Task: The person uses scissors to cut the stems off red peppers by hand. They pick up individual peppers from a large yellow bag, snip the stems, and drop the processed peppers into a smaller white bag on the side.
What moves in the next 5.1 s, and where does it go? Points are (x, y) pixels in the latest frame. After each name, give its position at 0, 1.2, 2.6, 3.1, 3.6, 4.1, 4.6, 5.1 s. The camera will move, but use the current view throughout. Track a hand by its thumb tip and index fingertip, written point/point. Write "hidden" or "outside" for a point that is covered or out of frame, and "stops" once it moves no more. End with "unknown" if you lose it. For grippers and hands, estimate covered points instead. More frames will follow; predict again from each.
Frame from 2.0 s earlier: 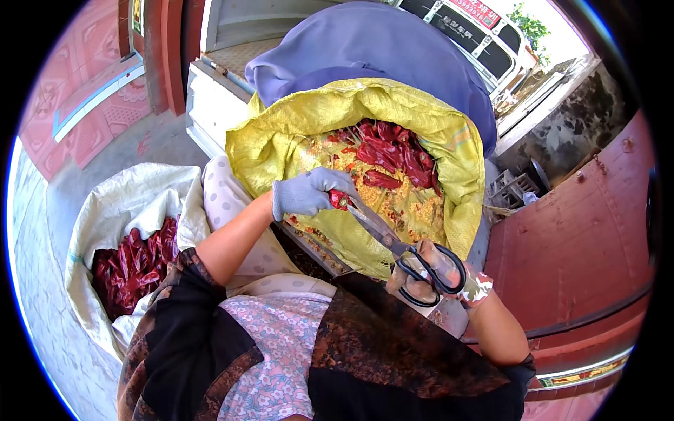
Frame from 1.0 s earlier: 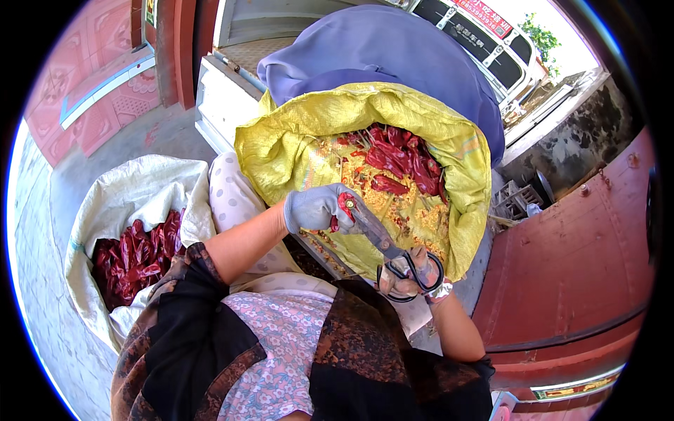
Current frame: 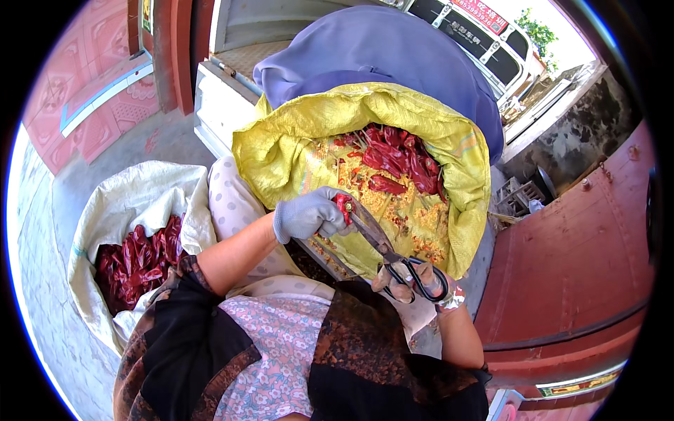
black-handled scissors: (391, 257) (401, 234) (388, 235) (385, 235) (374, 249) (373, 233) (367, 225) (382, 226)
bunch of dried red peppers: (343, 205) (338, 199) (334, 195) (332, 192) (330, 192) (326, 190) (321, 193) (324, 188)
left hand: (340, 223)/(340, 221) (338, 212)/(346, 217) (339, 206)/(349, 205) (336, 200)/(347, 193) (329, 200)/(343, 188) (322, 201)/(340, 193) (328, 203)/(339, 200) (330, 202)/(340, 199)
right hand: (433, 272)/(379, 286) (386, 272)/(409, 237) (375, 266)/(408, 247) (375, 266)/(410, 250) (371, 257)/(372, 266) (360, 262)/(394, 242) (360, 255)/(393, 235) (372, 249)/(400, 245)

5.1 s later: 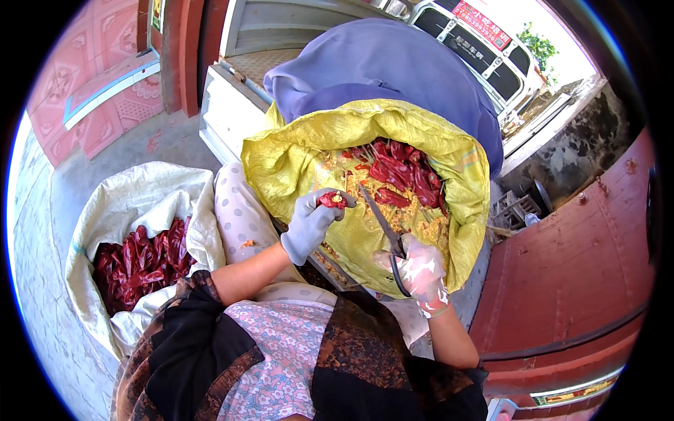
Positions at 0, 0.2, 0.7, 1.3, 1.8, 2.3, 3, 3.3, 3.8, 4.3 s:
black-handled scissors: (393, 239) (412, 237) (417, 231) (424, 238) (430, 240) (442, 243) (442, 243) (442, 243) (442, 243) (425, 237)
bunch of dried red peppers: (332, 200) (327, 203) (327, 218) (319, 213) (325, 214) (332, 199) (352, 203) (354, 203) (356, 206) (360, 214)
dried red pepper: (392, 198) (392, 198) (392, 198) (392, 198) (387, 195) (404, 181) (379, 212) (383, 208) hidden hidden
left hand: (337, 214)/(347, 211) (333, 214)/(347, 210) (332, 232)/(335, 243) (320, 221)/(325, 226) (331, 234)/(339, 227) (347, 219)/(349, 210) (373, 220)/(375, 193) (370, 215)/(368, 202) (369, 220)/(370, 201) (372, 235)/(386, 209)
right hand: (377, 260)/(402, 257) (402, 256)/(425, 254) (422, 248)/(436, 239) (426, 251)/(440, 245) (390, 205)/(392, 185) (400, 192)/(397, 173) (380, 207)/(379, 198) (390, 204)/(391, 195) (379, 207)/(379, 194) (436, 246)/(440, 231)

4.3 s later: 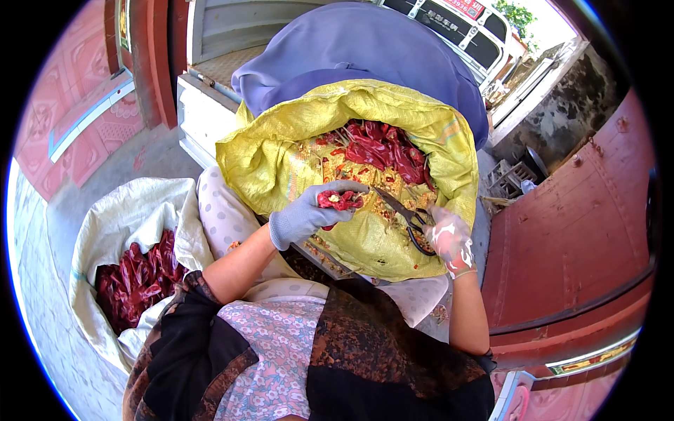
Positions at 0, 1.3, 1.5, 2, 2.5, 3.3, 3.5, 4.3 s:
black-handled scissors: (409, 216) (388, 254) (388, 251) (375, 244) (348, 249) (377, 247) (377, 249) (361, 243)
bunch of dried red peppers: (337, 200) (326, 204) (327, 204) (316, 193) (312, 193) stops
left hand: (352, 220)/(364, 192) (337, 214)/(349, 194) (339, 212)/(351, 196) (336, 208)/(344, 191) (324, 204)/(341, 183) (328, 197)/(337, 180) stops
right hand: (426, 224)/(428, 207) (430, 237)/(382, 278) (423, 233)/(386, 282) (417, 233)/(374, 275) (392, 259)/(348, 285) (425, 229)/(375, 282) (427, 229)/(370, 274) (409, 228)/(361, 275)

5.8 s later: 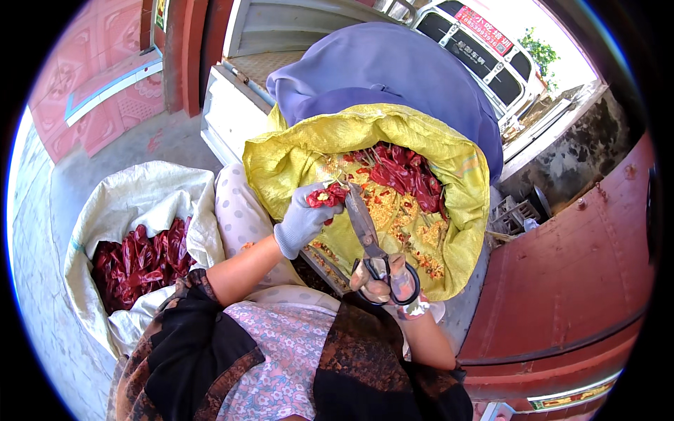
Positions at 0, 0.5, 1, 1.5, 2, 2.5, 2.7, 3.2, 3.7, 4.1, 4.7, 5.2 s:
black-handled scissors: (373, 250) (366, 256) (386, 254) (381, 252) (366, 251) (370, 253) (404, 254) (397, 233) (385, 247) (388, 232) (385, 232) (387, 238)
bunch of dried red peppers: (326, 197) (321, 201) (321, 207) (322, 199) (322, 200) (322, 201) (325, 200) (328, 201) (328, 199) (327, 211) (320, 219) (324, 224)
left hand: (330, 215)/(345, 208) (327, 214)/(342, 198) (330, 213)/(344, 199) (336, 208)/(346, 194) (324, 215)/(340, 191) (330, 192)/(338, 197) (331, 194)/(339, 197) (341, 207)/(346, 209) (340, 205)/(345, 202) (332, 201)/(339, 212) (328, 206)/(317, 233) (336, 215)/(320, 237)
right hand: (402, 263)/(355, 284) (392, 277)/(350, 282) (414, 269)/(383, 286) (410, 257)/(374, 285) (406, 266)/(353, 285) (401, 275)/(360, 279) (382, 286)/(399, 258) (380, 270)/(416, 241) (376, 262)/(385, 266) (371, 265)/(396, 242) (377, 276)/(411, 234) (379, 267)/(412, 247)

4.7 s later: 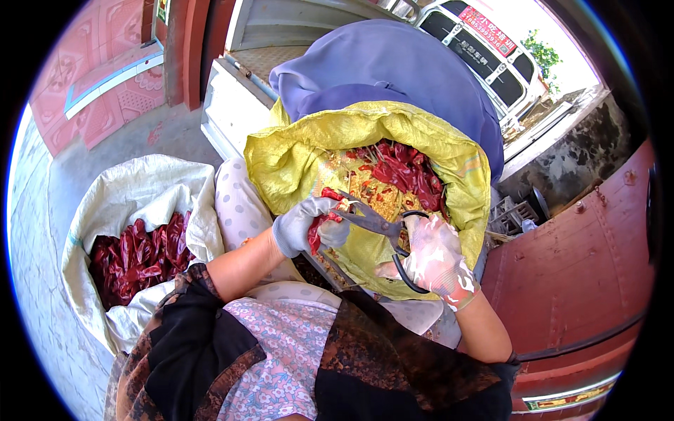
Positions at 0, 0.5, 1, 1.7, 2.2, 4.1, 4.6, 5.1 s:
black-handled scissors: (391, 228) (392, 234) (394, 242) (391, 240) (405, 241) (423, 228) stops
bunch of dried red peppers: (324, 214) (329, 219) (329, 220) (327, 222) (330, 218) (345, 201) (346, 204) (353, 217)
left hand: (333, 200)/(321, 227) (341, 210)/(324, 232) (338, 210)/(322, 233) (336, 213)/(324, 234) (332, 207)/(333, 224) (364, 217)/(369, 198) (366, 225)/(365, 201) (369, 239)/(374, 220)
right hand: (381, 272)/(415, 231) (382, 263)/(415, 244) (383, 265)/(413, 255) (380, 271)/(414, 250) (390, 260)/(418, 253) (358, 223)/(365, 225) (370, 214)/(375, 199) (376, 216)/(376, 206)

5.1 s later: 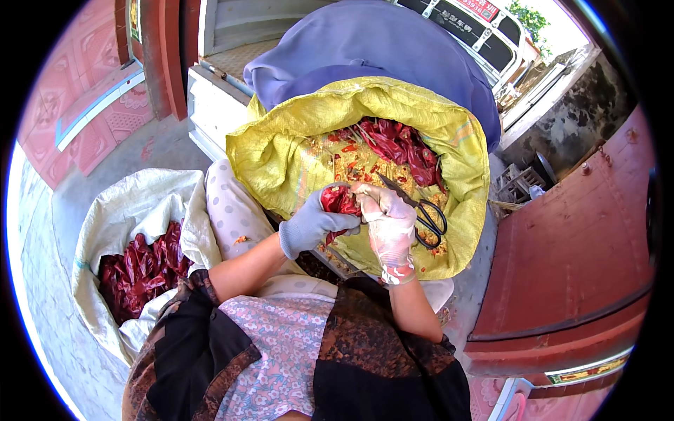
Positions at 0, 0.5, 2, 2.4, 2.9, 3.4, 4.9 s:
dried red pepper: hidden hidden (422, 169) (421, 172) (404, 185) (362, 200) hidden
left hand: (358, 223)/(361, 202) (347, 213)/(357, 199) (346, 226)/(358, 206) (346, 220)/(350, 207) (348, 217)/(353, 199) (353, 211)/(359, 178) (364, 226)/(368, 194)
right hand: (361, 198)/(360, 187) (369, 190)/(367, 186) (420, 182)/(430, 170) (422, 178)/(431, 166) (417, 193)/(417, 177) (374, 206)/(369, 188) (364, 197)/(373, 198)

